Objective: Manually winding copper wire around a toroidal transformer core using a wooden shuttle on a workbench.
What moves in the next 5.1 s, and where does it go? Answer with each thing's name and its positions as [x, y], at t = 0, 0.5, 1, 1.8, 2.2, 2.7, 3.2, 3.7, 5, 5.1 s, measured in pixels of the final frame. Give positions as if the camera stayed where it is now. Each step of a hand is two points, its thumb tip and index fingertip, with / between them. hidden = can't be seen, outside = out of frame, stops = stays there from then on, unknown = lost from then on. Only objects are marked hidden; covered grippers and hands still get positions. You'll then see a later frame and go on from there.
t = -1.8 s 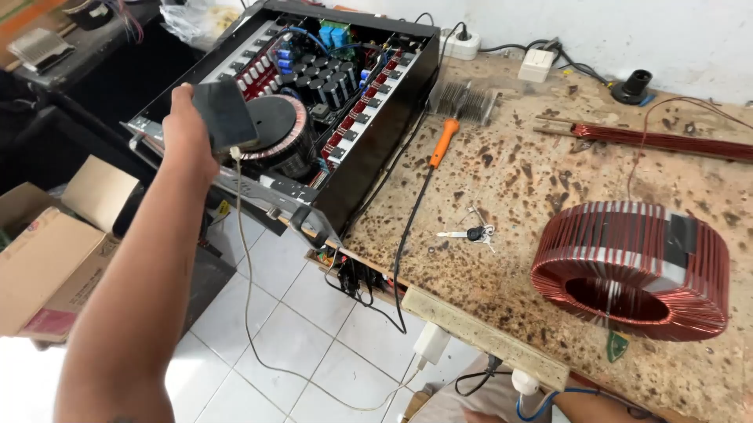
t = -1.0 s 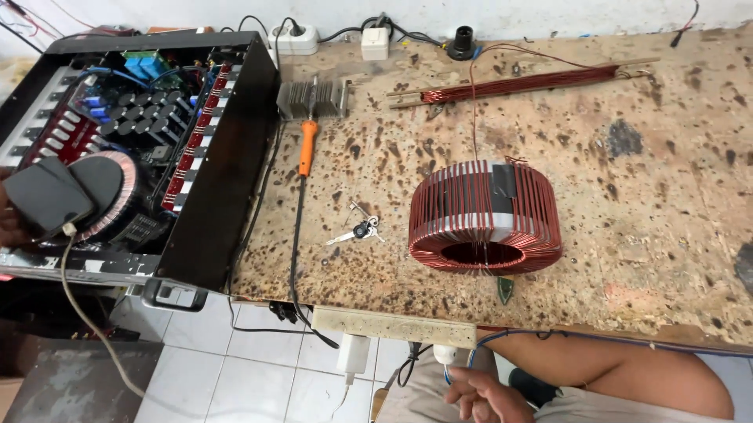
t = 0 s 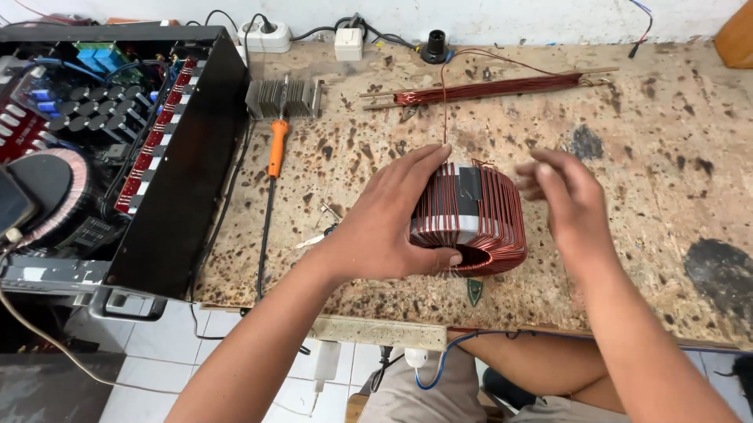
wooden shuttle loaded with copper wire: [488, 89] [488, 89] [488, 89] [445, 96] [433, 124] [434, 171] stops
loose strand of copper wire: [444, 82] [440, 92] [466, 73] [459, 41] [490, 68] [527, 91] [508, 107] [505, 94] [491, 87] [492, 89]
left hand: [458, 259]/[448, 151] [455, 250]/[453, 160] [456, 250]/[451, 162] [463, 236]/[453, 159] stops
right hand: [539, 168]/[528, 155] [449, 150]/[448, 157] [461, 95]/[458, 97] [470, 5]/[456, 11] outside/[521, 1] [498, 105]/[485, 90] [480, 136]/[469, 130] [486, 128]/[479, 125] [481, 134]/[492, 112] [472, 131]/[494, 107]

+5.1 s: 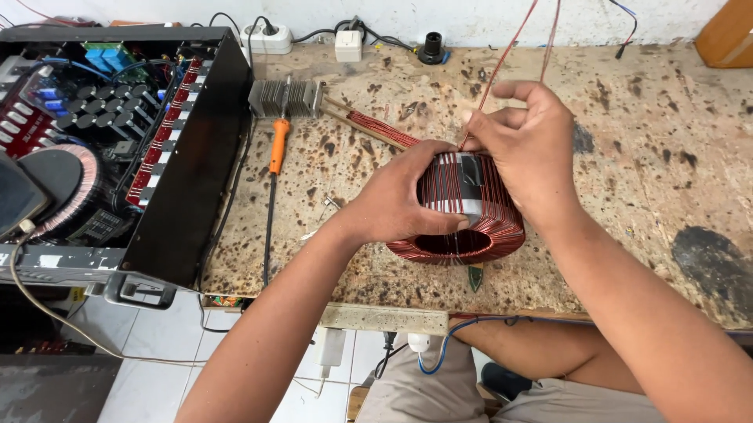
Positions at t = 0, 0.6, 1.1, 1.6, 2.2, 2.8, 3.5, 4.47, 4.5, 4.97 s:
copper-wound toroidal core: [456, 208] [455, 208] [455, 207] [452, 209] [461, 210] [463, 202] [466, 206] [464, 214] [466, 215] [470, 221]
wooden shuttle loaded with copper wire: [433, 156] [433, 156] [433, 156] [433, 156] [433, 156] [433, 156] [433, 156] [508, 111] [539, 85] outside
loose strand of copper wire: [491, 80] [495, 80] [496, 81] [526, 167] [505, 274] [483, 267] [487, 280] [537, 235] [542, 243] [643, 305]
left hand: [462, 223]/[457, 146] [461, 222]/[454, 144] [455, 234]/[445, 139] [453, 231]/[449, 144] [460, 237]/[453, 146] [458, 244]/[454, 142] [465, 244]/[456, 152] [470, 243]/[458, 151] [473, 243]/[460, 152] [479, 243]/[462, 143]
right hand: [471, 121]/[491, 99] [477, 111]/[477, 108] [476, 109]/[475, 111] [499, 188]/[479, 193] [502, 298]/[488, 293] [467, 290]/[451, 292] [470, 301]/[450, 279] [562, 176]/[576, 139] [589, 166]/[601, 133] outside

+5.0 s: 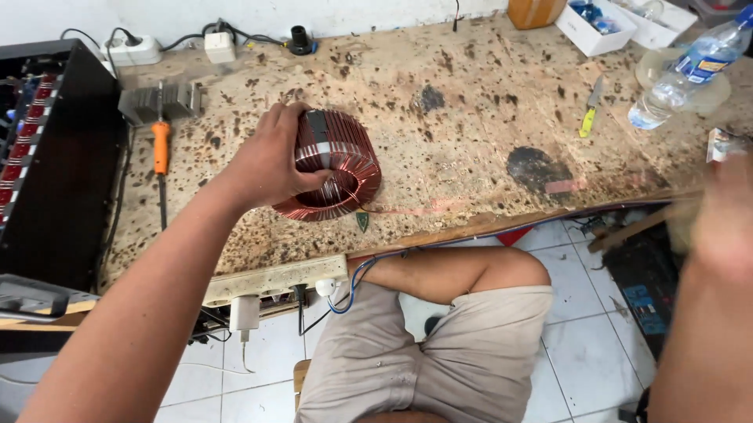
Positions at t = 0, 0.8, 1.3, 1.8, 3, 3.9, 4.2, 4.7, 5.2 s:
copper-wound toroidal core: [326, 165] [323, 165] [322, 165] [312, 157] [311, 158] [299, 147] [296, 143] [295, 152] [297, 156]
wooden shuttle loaded with copper wire: [671, 215] [403, 292] [316, 192] [314, 181] [310, 64] stops
loose strand of copper wire: [471, 202] [363, 305] [290, 286] [280, 278] [330, 55] [300, 35] [285, 34] [274, 32] [280, 45]
left hand: [335, 180]/[304, 102] [338, 181]/[299, 106] [332, 185]/[303, 107] [318, 187]/[295, 107] [311, 190]/[280, 112] [310, 172]/[285, 107] [308, 169]/[289, 106] [301, 171]/[281, 100] [305, 173]/[274, 85]
right hand: [726, 138]/[729, 200] [447, 383]/[427, 351] [387, 182]/[389, 172] [308, 105]/[309, 113] [340, 61]/[324, 83] [289, 61]/[274, 64] [285, 63]/[284, 64] outside [288, 92]/[282, 86]

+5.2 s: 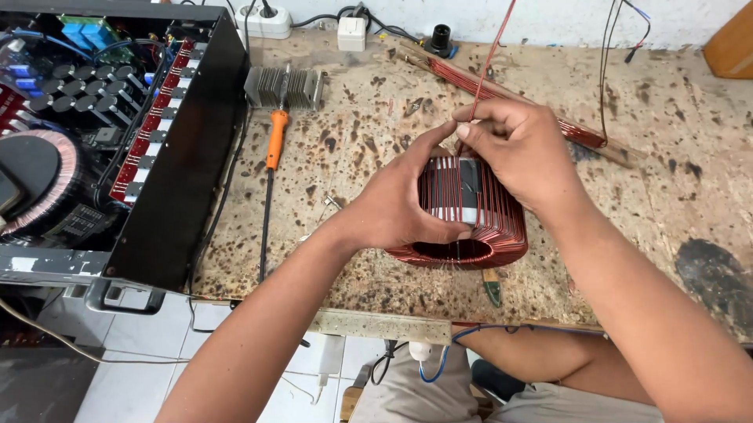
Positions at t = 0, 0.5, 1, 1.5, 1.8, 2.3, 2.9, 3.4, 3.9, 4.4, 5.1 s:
copper-wound toroidal core: [459, 214] [460, 213] [463, 214] [463, 219] [472, 216] [475, 215] [473, 218] [474, 217] [478, 213] stops
loose strand of copper wire: [484, 76] [487, 78] [508, 90] [559, 217] [569, 278] [550, 279] [632, 143] [553, 281] [515, 279] [525, 249] [542, 267]
left hand: [466, 239]/[452, 120] [466, 237]/[452, 121] [467, 248]/[456, 144] [458, 240]/[467, 152] [465, 240]/[471, 153] [474, 250]/[474, 156] [479, 253]/[478, 154] [487, 251]/[476, 164] [474, 250]/[477, 159] [481, 251]/[475, 158] [475, 252]/[469, 155]
right hand: [464, 129]/[457, 119] [470, 125]/[470, 108] [484, 124]/[476, 121] [530, 239]/[497, 241] [540, 302]/[507, 304] [533, 312]/[506, 318] [650, 105]/[609, 138] [544, 314]/[514, 328] [489, 307]/[467, 314] [466, 283]/[448, 289] [621, 153]/[614, 147]

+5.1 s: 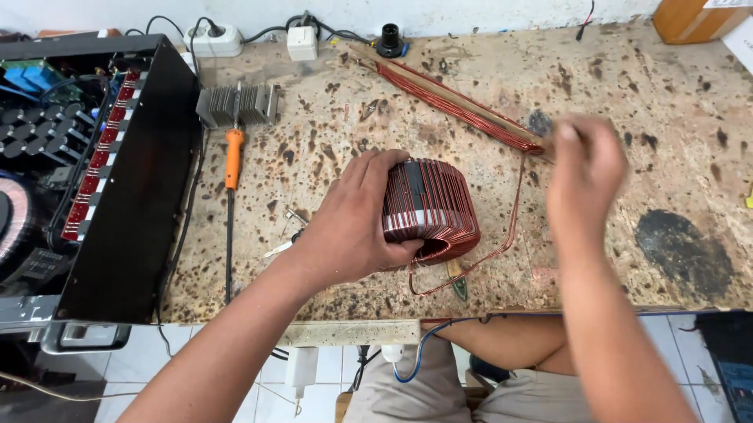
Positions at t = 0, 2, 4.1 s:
copper-wound toroidal core: [420, 213] [401, 227] [398, 210]
wooden shuttle loaded with copper wire: [460, 107] [496, 359] [504, 102]
loose strand of copper wire: [482, 261] [389, 382] [457, 30]
left hand: [420, 252]/[402, 158] [407, 247]/[378, 162] [388, 251]/[370, 158]
right hand: [554, 138]/[549, 133] outside [506, 9]/[468, 57]

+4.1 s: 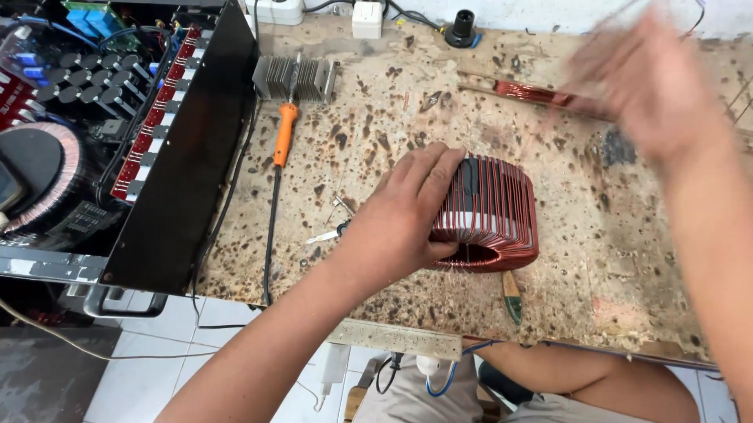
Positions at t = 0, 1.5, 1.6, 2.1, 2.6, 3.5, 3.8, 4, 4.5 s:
copper-wound toroidal core: [475, 214] [482, 207] [484, 207] [481, 206] [476, 216] [477, 225] [474, 224] [474, 225] [476, 230]
loose strand of copper wire: [612, 18] outside [486, 1] outside [527, 16] [530, 56] [514, 59] [527, 65] [593, 132]
left hand: [453, 255]/[457, 152] [479, 238]/[479, 152] [481, 238]/[481, 152] [486, 228]/[486, 149] [490, 244]/[479, 149] [487, 245]/[481, 148] [477, 242]/[472, 152] [483, 243]/[477, 149] [495, 244]/[490, 153]
right hand: [647, 2]/[579, 53] [477, 38]/[458, 29] [471, 35]/[456, 28] [463, 6]/[452, 16] outside [509, 99]/[504, 91] [493, 110]/[496, 101] [495, 115]/[497, 107] [535, 157]/[514, 162]

